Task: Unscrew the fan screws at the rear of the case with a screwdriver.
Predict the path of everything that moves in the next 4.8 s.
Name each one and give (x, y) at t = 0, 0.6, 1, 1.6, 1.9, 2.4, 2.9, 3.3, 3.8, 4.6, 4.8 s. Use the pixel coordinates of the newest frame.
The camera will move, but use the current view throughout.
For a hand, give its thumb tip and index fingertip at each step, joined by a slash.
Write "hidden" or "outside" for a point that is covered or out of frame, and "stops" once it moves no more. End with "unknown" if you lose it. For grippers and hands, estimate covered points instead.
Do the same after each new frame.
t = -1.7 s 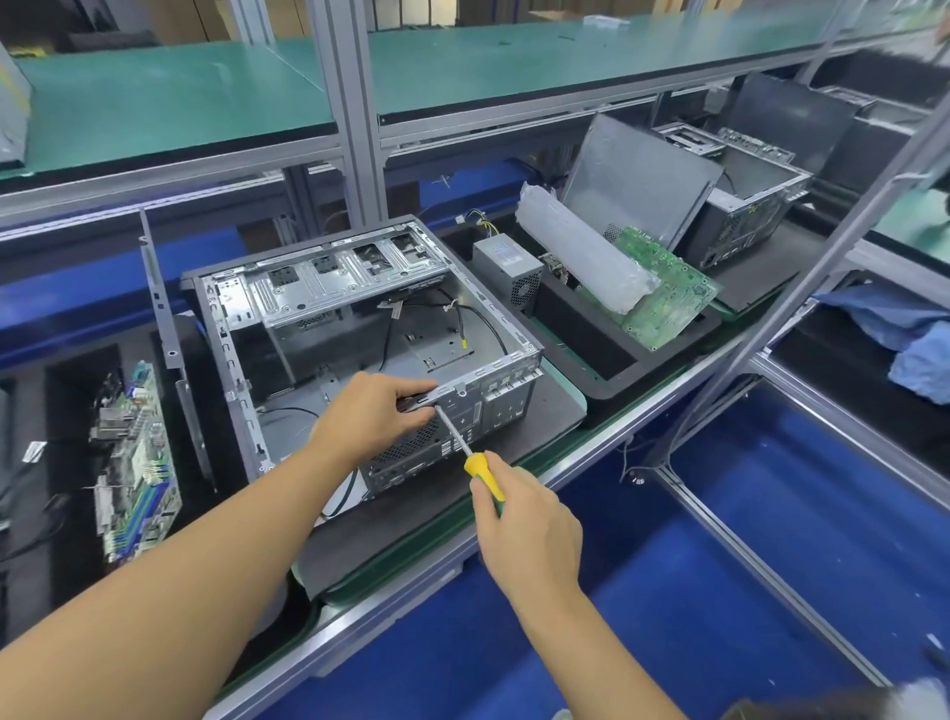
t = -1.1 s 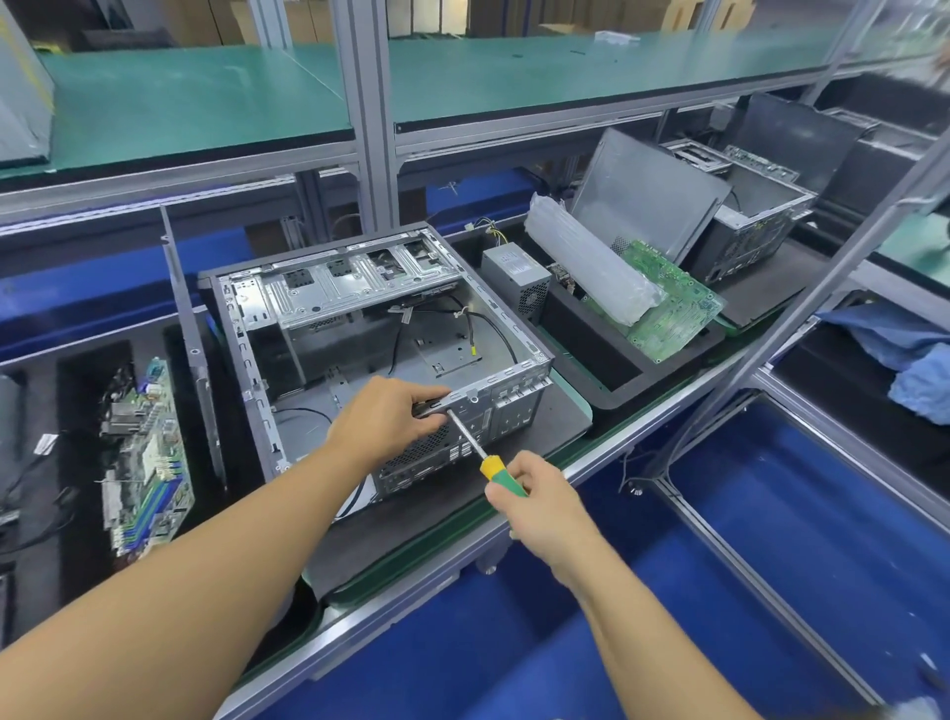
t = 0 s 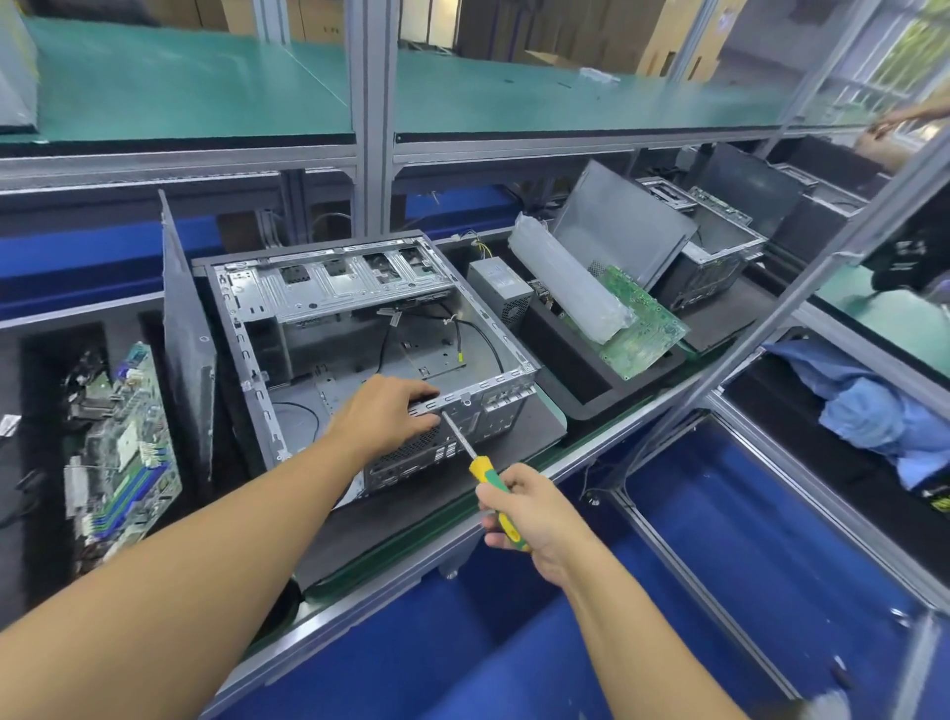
left hand: (436, 415)/(436, 386) (436, 414)/(436, 388) (437, 414)/(436, 386) (437, 415)/(437, 387) (437, 415)/(435, 387) (437, 415)/(436, 390) (437, 416)/(436, 389) (438, 414)/(435, 387) (435, 418)/(434, 382) (453, 413)/(452, 416) (450, 418)/(454, 417)
right hand: (477, 486)/(490, 494) (485, 488)/(482, 503) (503, 480)/(478, 513) (502, 493)/(521, 494) (501, 479)/(480, 515) (507, 473)/(494, 502) (494, 470)/(488, 498) (470, 487)/(496, 495) (469, 488)/(491, 490) (500, 467)/(480, 488) (489, 483)/(496, 481)

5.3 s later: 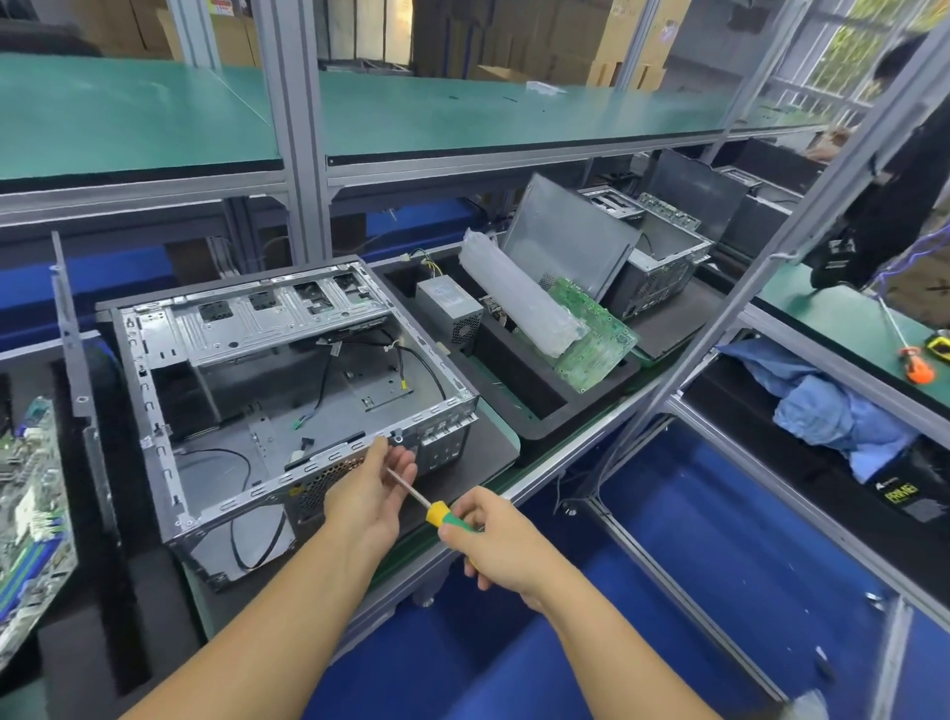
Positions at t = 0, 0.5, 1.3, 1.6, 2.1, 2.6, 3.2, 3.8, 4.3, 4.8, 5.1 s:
yellow and green screwdriver: (439, 514) (447, 551) (410, 516) (392, 546) (341, 562) (343, 564) (340, 561) (343, 558) (341, 559) (343, 555) (346, 546)
left hand: (387, 444)/(395, 451) (385, 500)/(398, 505) (385, 524)/(400, 519) (322, 528)/(330, 534) (299, 489)/(299, 451) stops
right hand: (440, 525)/(448, 517) (446, 565)/(453, 562) (422, 512)/(408, 523) (393, 558)/(390, 550) (340, 574)/(326, 549) (341, 574)/(327, 547) (337, 570)/(325, 545) (344, 571)/(329, 549) (342, 569)/(330, 546) (338, 569)/(334, 596) (332, 559)/(354, 570)

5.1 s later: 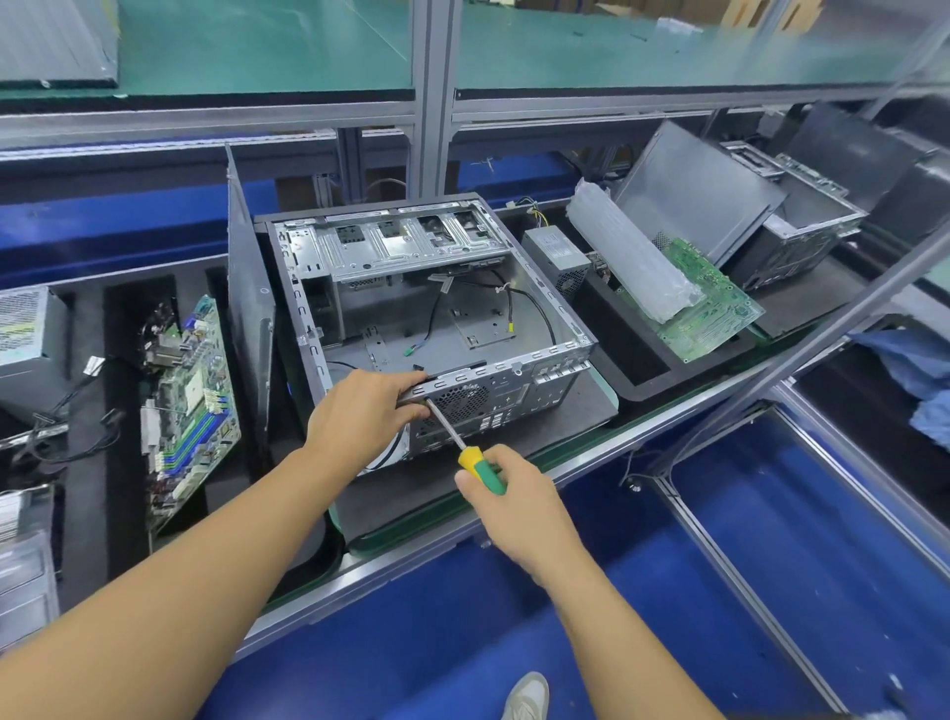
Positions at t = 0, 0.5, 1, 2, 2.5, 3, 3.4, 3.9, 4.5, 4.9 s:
left hand: (429, 402)/(428, 368) (428, 397)/(428, 364) (428, 397)/(429, 364) (427, 398)/(428, 367) (426, 395)/(427, 365) (427, 395)/(427, 367) (426, 398)/(426, 368) (427, 398)/(427, 367) (419, 408)/(427, 368) (424, 418)/(431, 433)
right hand: (460, 467)/(477, 482) (465, 502)/(463, 498) (468, 480)/(438, 490) (489, 482)/(473, 487) (479, 479)/(488, 459) (471, 492)/(475, 489) (486, 482)/(471, 494) (479, 495)/(466, 501) (457, 498)/(468, 502) (483, 491)/(459, 498)

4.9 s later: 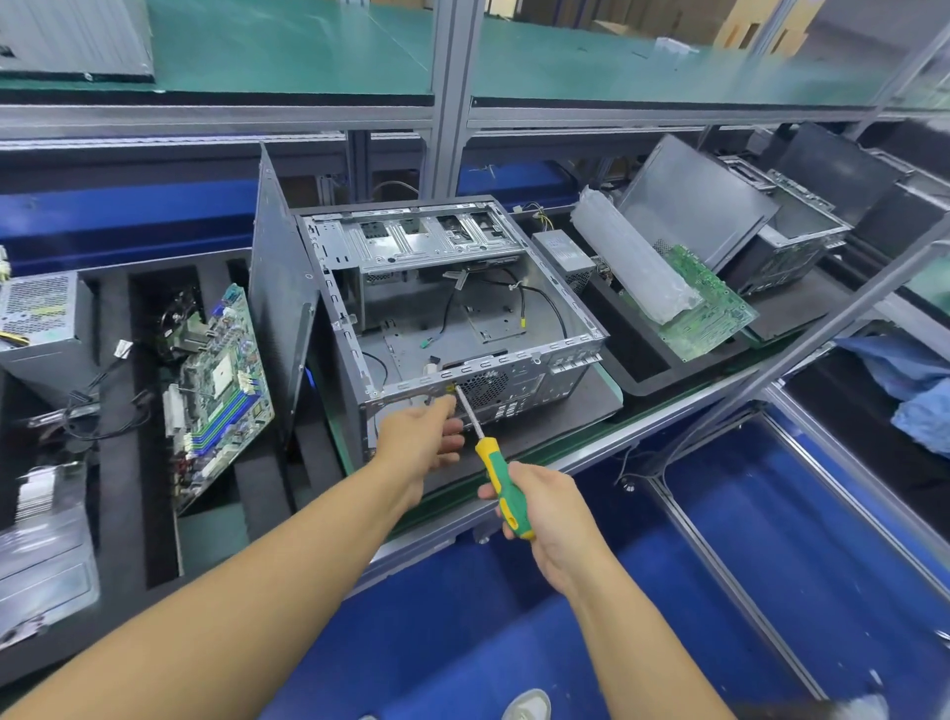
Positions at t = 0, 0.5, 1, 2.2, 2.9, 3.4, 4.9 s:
yellow and green screwdriver: (488, 450) (494, 450) (518, 471) (727, 329) (544, 465) (531, 458) (525, 451)
left hand: (451, 401)/(457, 415) (462, 387)/(465, 391) (452, 400)/(461, 403) (657, 375)/(676, 376) (485, 398)/(481, 355) (484, 397)/(486, 372) (483, 396)/(487, 368)
right hand: (508, 467)/(485, 474) (494, 474)/(505, 453) (520, 497)/(523, 484) (724, 345)/(705, 334) (543, 476)/(538, 472) (529, 467)/(524, 462) (526, 467)/(530, 444)

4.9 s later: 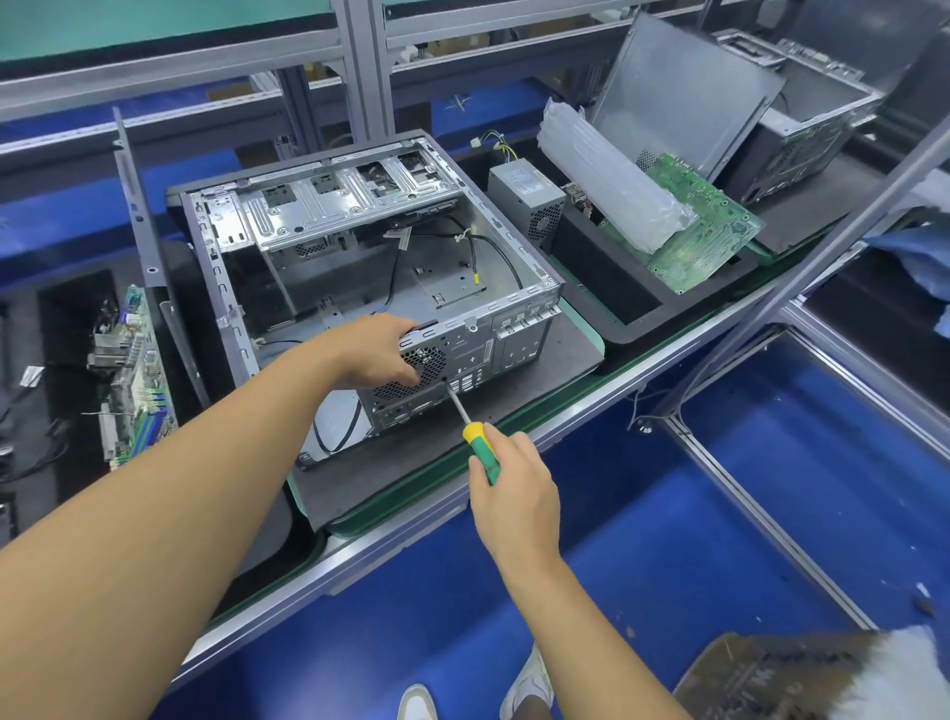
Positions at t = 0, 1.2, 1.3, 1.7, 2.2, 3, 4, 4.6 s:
left hand: (419, 376)/(425, 341) (416, 374)/(424, 317) stops
right hand: (477, 453)/(481, 424) (479, 460)/(498, 464) (478, 457)/(494, 462) (481, 452)/(490, 462) (487, 441)/(471, 467) (475, 464)/(497, 463) (482, 450)/(494, 451) (472, 448)/(487, 445)

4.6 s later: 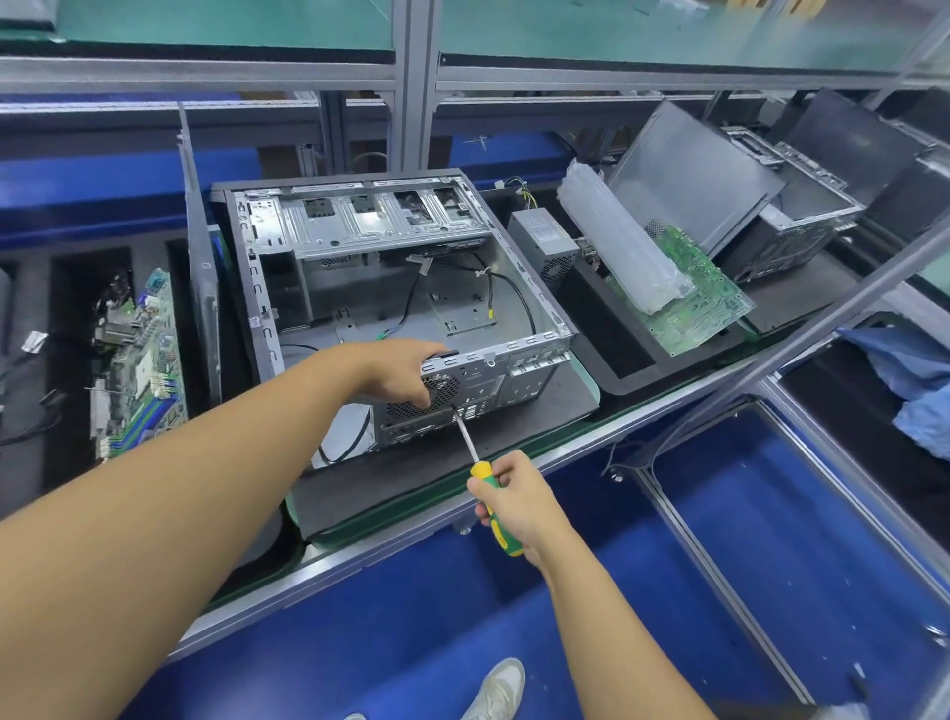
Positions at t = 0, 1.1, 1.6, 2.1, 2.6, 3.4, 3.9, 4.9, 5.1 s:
yellow and green screwdriver: (482, 472) (486, 472) (494, 465) (597, 436) (704, 374) (561, 413) (413, 503) (407, 499) (407, 498)
left hand: (425, 400)/(448, 343) (457, 419)/(457, 428) (455, 411)/(454, 415) (547, 420)/(560, 431) (612, 368)/(623, 354) (486, 369)/(464, 319) (395, 408)/(380, 410) (393, 405)/(375, 389) (391, 405)/(373, 388)
right hand: (471, 477)/(485, 475) (477, 468)/(483, 465) (484, 463)/(494, 456) (593, 425)/(578, 431) (699, 365)/(686, 367) (561, 415)/(550, 396) (411, 507)/(408, 490) (403, 504)/(401, 484) (404, 502)/(402, 484)

